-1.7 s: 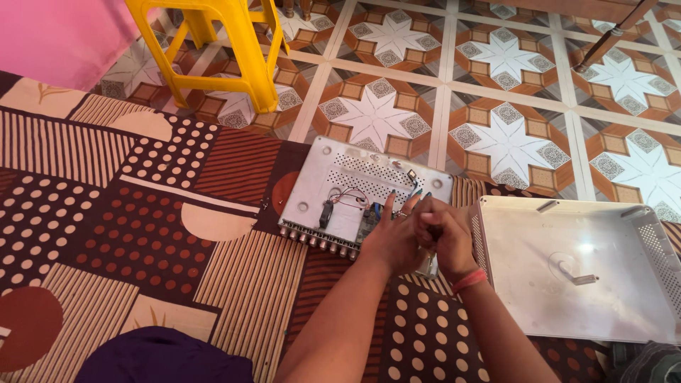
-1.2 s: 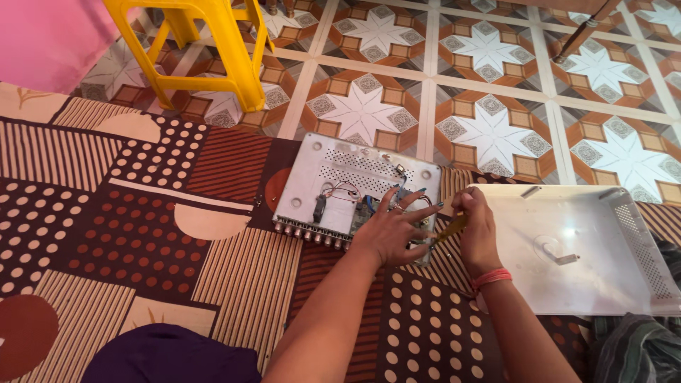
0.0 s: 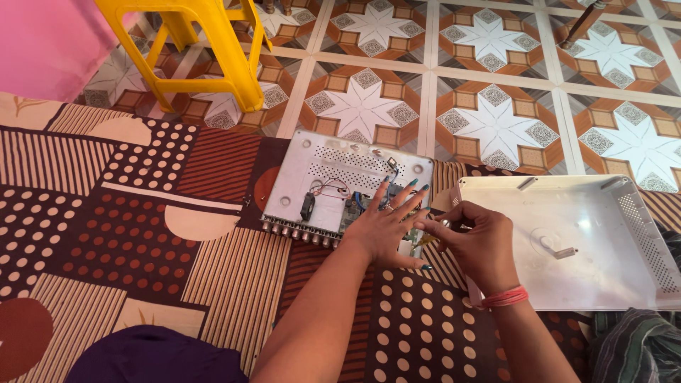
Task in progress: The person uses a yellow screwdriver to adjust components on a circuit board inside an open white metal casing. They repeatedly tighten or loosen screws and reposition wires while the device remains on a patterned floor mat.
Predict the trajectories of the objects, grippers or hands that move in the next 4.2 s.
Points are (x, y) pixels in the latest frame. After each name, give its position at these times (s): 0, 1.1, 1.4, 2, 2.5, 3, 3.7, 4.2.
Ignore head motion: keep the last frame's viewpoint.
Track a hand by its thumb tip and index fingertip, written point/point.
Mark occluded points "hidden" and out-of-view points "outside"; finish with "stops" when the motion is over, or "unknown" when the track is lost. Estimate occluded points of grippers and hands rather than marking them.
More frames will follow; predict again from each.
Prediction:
yellow screwdriver: (434, 234) (444, 224) (444, 220) (437, 223) (428, 228) (429, 229) (433, 230) (438, 222)
right hand: (426, 222)/(436, 225) (438, 219)/(458, 205) (431, 219)/(450, 192) (428, 214)/(443, 207) (430, 224)/(432, 208) (431, 216)/(439, 216) (440, 221)/(453, 211) (448, 216)/(448, 194)

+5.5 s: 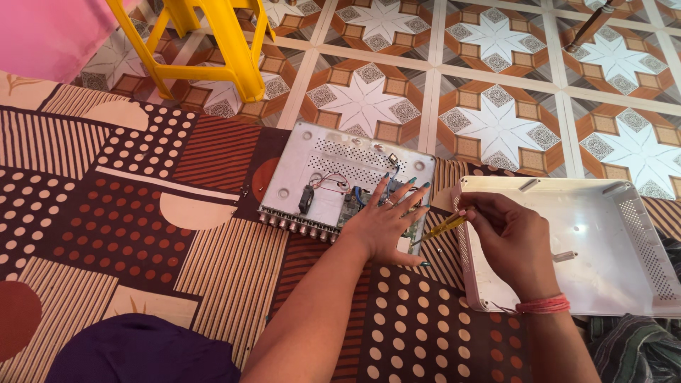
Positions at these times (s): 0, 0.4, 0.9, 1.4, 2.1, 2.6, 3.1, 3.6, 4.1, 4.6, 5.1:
yellow screwdriver: (447, 223) (443, 221) (438, 223) (442, 222) (434, 224) (432, 231) (423, 237) (431, 230) (427, 236) (443, 223) (435, 229)
right hand: (468, 212)/(466, 201) (458, 210)/(458, 199) (448, 219)/(443, 201) (460, 221)/(443, 195) (442, 217)/(446, 207) (453, 220)/(437, 220) (447, 199)/(436, 211) (458, 189)/(439, 216) (461, 200)/(453, 222) (447, 195)/(459, 216) (436, 210)/(443, 206)

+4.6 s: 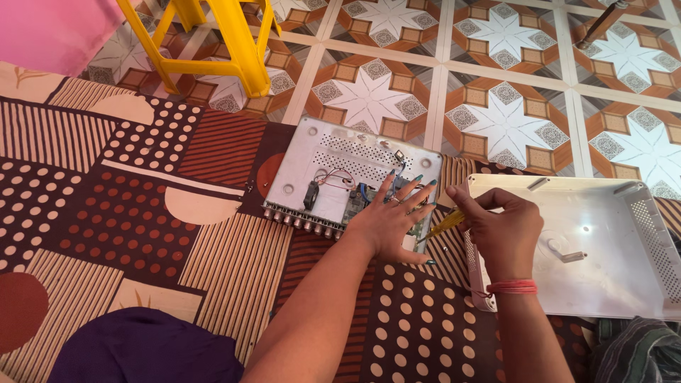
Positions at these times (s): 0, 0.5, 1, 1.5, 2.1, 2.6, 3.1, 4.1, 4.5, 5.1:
yellow screwdriver: (449, 221) (441, 227) (447, 228) (442, 222) (434, 223) (435, 222) (433, 229) (445, 219) (443, 217) (438, 217)
left hand: (426, 262)/(428, 202) (426, 262)/(430, 202) (426, 263)/(428, 204) (426, 263)/(429, 205) (426, 264)/(429, 204) (424, 259)/(428, 202) (398, 266)/(405, 231) stops
right hand: (453, 192)/(465, 214) (442, 208)/(449, 203) (458, 218)/(453, 211) (452, 216)/(453, 201) (437, 204)/(455, 197) (443, 206)/(456, 199) (440, 224)/(440, 204) (449, 213)/(450, 191) (456, 217)/(445, 203) (440, 212)/(441, 197)

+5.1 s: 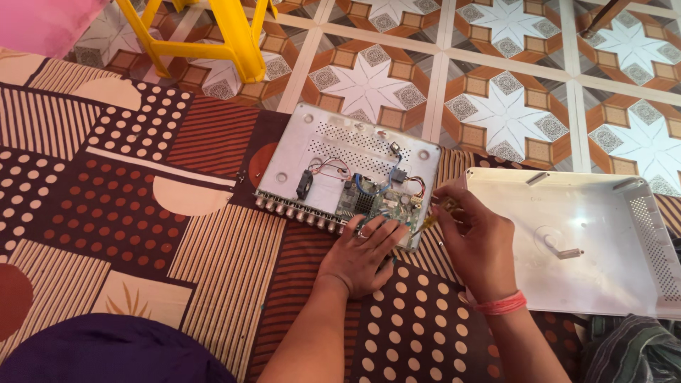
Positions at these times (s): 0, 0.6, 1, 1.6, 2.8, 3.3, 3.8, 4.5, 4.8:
yellow screwdriver: (433, 217) (431, 222) (437, 224) (436, 217) (433, 224) (434, 218) (434, 219) (443, 214) (483, 235)
right hand: (435, 212)/(437, 196) (435, 213)/(440, 196) (447, 216)/(457, 206) (447, 213)/(442, 194) (434, 210)/(443, 194) (447, 211)/(445, 191) (444, 207)/(448, 190) (456, 205)/(453, 183) (500, 193)/(486, 191)

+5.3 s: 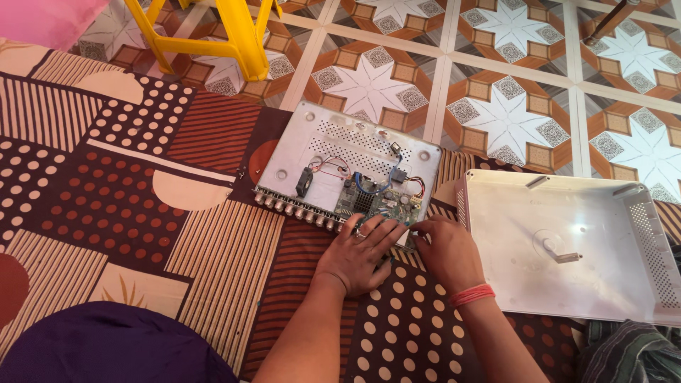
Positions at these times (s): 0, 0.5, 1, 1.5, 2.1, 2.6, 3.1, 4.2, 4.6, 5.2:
left hand: (389, 264)/(400, 223) (389, 265)/(401, 224) (390, 265)/(402, 225) (389, 264)/(401, 224) (388, 266)/(400, 225) (372, 266)/(376, 223) (364, 266)/(373, 226) stops
right hand: (416, 236)/(414, 230) (418, 237)/(418, 232) (424, 236)/(428, 233) (429, 229)/(433, 228) (466, 220)/(462, 220) (431, 241)/(423, 251) (416, 224)/(423, 226) (420, 210)/(422, 203) (424, 209)/(427, 203) (421, 210)/(416, 197)

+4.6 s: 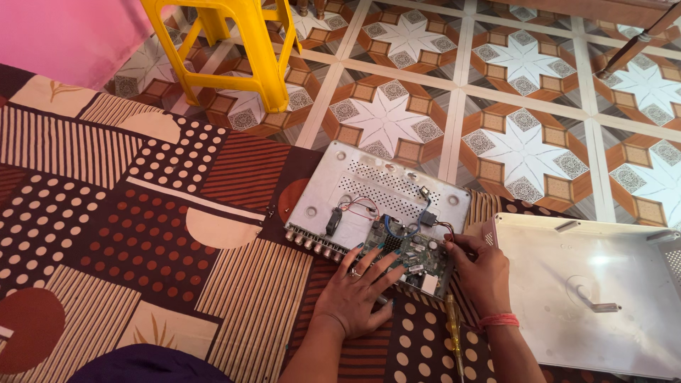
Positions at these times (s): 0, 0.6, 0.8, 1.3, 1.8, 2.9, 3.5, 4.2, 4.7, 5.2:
yellow screwdriver: (453, 331) (453, 331) (453, 331) (453, 331) (469, 325) (459, 228) (408, 215) (403, 211) stops
left hand: (393, 308)/(400, 266) (392, 307)/(401, 266) (392, 308)/(400, 266) (393, 307)/(400, 266) (392, 307)/(398, 266) (370, 304)/(359, 250) (371, 295)/(371, 248) (370, 290)/(369, 248) stops
right hand: (449, 245)/(451, 237) (446, 246)/(440, 232) (461, 241)/(453, 218) (459, 296)/(471, 297) (465, 298)/(484, 303) (474, 226)/(487, 214) (404, 208)/(406, 189) (393, 203)/(395, 187) (386, 197)/(383, 177) (383, 199)/(389, 186)

